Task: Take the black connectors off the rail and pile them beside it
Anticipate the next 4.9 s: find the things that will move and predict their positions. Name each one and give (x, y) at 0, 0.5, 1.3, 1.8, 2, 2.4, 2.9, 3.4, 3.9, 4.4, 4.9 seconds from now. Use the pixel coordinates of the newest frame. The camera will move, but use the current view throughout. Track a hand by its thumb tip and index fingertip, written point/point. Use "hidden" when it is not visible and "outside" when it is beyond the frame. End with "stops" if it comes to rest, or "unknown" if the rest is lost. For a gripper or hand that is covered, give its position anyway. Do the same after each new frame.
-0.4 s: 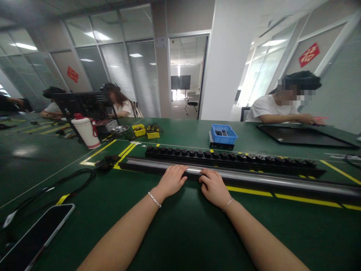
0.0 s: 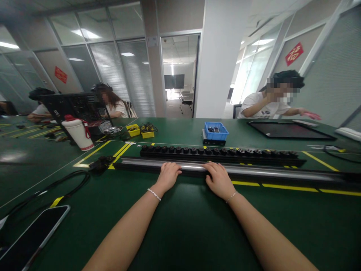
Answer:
long glossy metal rail: (232, 172) (236, 173) (235, 173) (234, 172) (235, 172) (235, 173) (234, 172) (232, 160) (230, 153) (231, 149) (233, 147)
black rail with connectors: (217, 156) (217, 156) (217, 156) (217, 156) (217, 156) (217, 156) (217, 156) (217, 156) (217, 157) (218, 156) (222, 162)
left hand: (181, 171)/(181, 170) (168, 170)/(169, 170) (168, 170)/(168, 170) (168, 170)/(168, 170) (169, 171)/(167, 170) (170, 173)/(168, 170) (160, 173)/(160, 170) (160, 160)/(161, 157) (160, 149)/(161, 145) (163, 142)/(163, 139) (164, 140)/(164, 137)
right hand: (210, 176)/(202, 167) (265, 173)/(261, 167) (246, 170)/(246, 177) (246, 170)/(248, 179) (246, 170)/(248, 179) (245, 171)/(245, 178) (230, 179)/(230, 174) (202, 180)/(196, 171) (213, 159)/(214, 155) (214, 158)/(215, 155) (212, 162)/(214, 160)

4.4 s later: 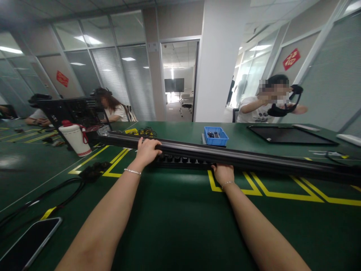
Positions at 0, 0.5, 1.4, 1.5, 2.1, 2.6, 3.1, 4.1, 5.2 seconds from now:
long glossy metal rail: (231, 157) (233, 156) (235, 161) (235, 164) (235, 170) (232, 172) stops
black rail with connectors: (218, 163) (223, 169) (238, 190) (238, 191) (241, 189) (250, 192) (244, 196) (239, 193) (239, 193)
black connector: hidden hidden (150, 173) (151, 173) (148, 172) (147, 171) (140, 174) (140, 175) (132, 175)
black connector: hidden hidden (158, 174) (158, 174) (157, 173) (156, 172) (147, 178) stops
black connector: hidden hidden (166, 175) (166, 175) (165, 172) (165, 174) (156, 179) stops
black connector: hidden hidden (176, 176) (175, 176) (173, 174) (174, 175) (166, 180) stops
left hand: (160, 150)/(161, 146) (162, 148)/(162, 144) (163, 156)/(163, 152) (163, 159)/(164, 155) (163, 167)/(164, 165) (140, 170)/(140, 164) (140, 178)/(137, 170) (141, 178)/(140, 173) (133, 178)/(133, 174)
right hand: (213, 166)/(215, 162) (212, 170)/(214, 168) (217, 193)/(212, 189) (220, 193)/(213, 189) (227, 190)/(220, 186) (240, 193)/(233, 190) (234, 195)/(229, 188) (190, 195)/(189, 190) (190, 194)/(189, 189)

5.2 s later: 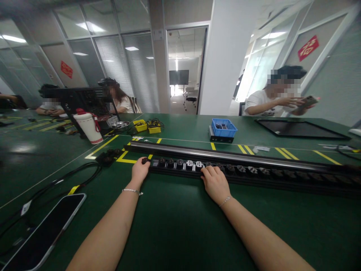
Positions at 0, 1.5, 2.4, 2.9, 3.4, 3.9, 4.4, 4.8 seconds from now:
black connector: (144, 160) (116, 159) hidden hidden hidden hidden hidden hidden
black connector: (162, 161) (162, 161) (160, 161) (161, 160) (159, 161) (157, 161) stops
left hand: (148, 161)/(147, 158) (122, 160)/(114, 158) (165, 163)/(162, 156) (164, 163)/(163, 158) (163, 163)/(161, 157) (161, 163)/(160, 157) (159, 162)/(159, 156) (158, 163)/(158, 157)

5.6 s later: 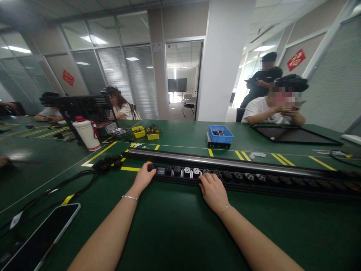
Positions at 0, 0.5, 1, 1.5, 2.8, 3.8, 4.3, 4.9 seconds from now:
black connector: (150, 167) (148, 166) (144, 165) (120, 165) hidden hidden hidden hidden
left hand: (154, 169)/(152, 164) (151, 168)/(150, 163) (147, 168)/(143, 163) (127, 164)/(120, 163) (172, 172)/(169, 164) (168, 171)/(167, 166) (166, 171)/(165, 165) (164, 170)/(165, 166)

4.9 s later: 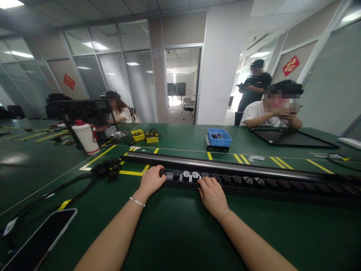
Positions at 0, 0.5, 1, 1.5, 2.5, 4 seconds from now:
black connector: (162, 172) (159, 172) (157, 172) (155, 171) (151, 170) (139, 170)
left hand: (163, 174)/(164, 169) (163, 174)/(161, 169) (160, 174)/(159, 169) (156, 173)/(157, 167) (153, 173)/(152, 163) (144, 171)/(142, 168)

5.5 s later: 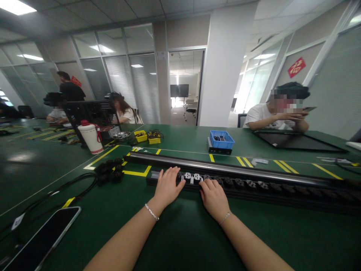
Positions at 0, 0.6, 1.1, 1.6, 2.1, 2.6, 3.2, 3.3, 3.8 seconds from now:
black connector: (179, 175) (178, 176) (174, 175) (172, 174) (169, 174) (168, 175) stops
left hand: (183, 180)/(180, 169) (179, 179)/(180, 172) (174, 178)/(176, 173) (172, 177)/(173, 172) (171, 177)/(171, 172) (170, 177)/(170, 173) (169, 177)/(167, 172) stops

